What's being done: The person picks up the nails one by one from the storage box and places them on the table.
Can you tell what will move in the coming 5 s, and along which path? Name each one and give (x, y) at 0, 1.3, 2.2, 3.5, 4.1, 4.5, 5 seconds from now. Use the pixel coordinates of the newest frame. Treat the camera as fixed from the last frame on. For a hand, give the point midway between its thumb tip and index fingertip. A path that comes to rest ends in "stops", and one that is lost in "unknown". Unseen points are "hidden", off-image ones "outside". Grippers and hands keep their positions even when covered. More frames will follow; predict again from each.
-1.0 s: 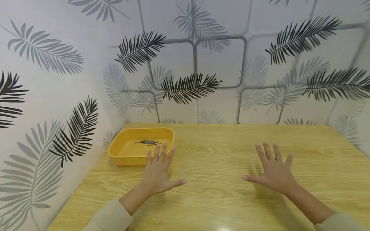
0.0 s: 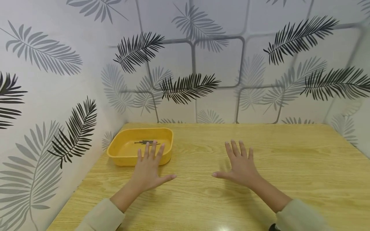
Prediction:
left hand: (172, 155) (154, 152) (137, 149) (126, 152) stops

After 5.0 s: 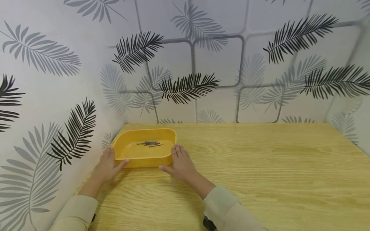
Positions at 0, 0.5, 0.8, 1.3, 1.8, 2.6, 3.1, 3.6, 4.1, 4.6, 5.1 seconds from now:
yellow plastic storage box: (145, 148) (146, 148) (146, 148) (149, 149) (149, 149) (150, 149) (150, 149) (152, 149) (154, 150) (156, 150) (159, 150)

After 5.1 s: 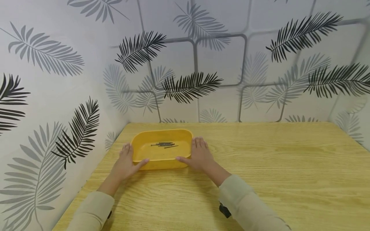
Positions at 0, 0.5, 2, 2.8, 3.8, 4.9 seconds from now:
yellow plastic storage box: (162, 149) (166, 149) (175, 149) (180, 149) (186, 149) (191, 150)
right hand: (186, 145) (190, 145) (200, 146) unknown

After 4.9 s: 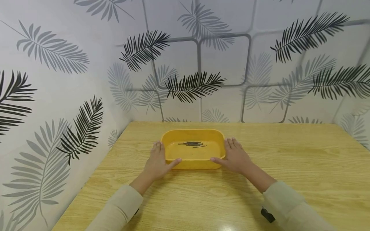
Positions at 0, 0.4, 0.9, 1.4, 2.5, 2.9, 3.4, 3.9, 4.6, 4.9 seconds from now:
yellow plastic storage box: (193, 149) (197, 149) (200, 150) hidden hidden (211, 151) (213, 151) (216, 151) (220, 152) (221, 152)

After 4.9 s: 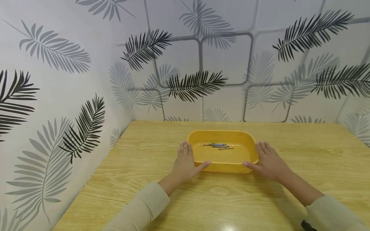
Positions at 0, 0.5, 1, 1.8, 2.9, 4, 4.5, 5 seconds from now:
yellow plastic storage box: (223, 151) (226, 152) (230, 152) (235, 152) hidden hidden hidden (243, 155)

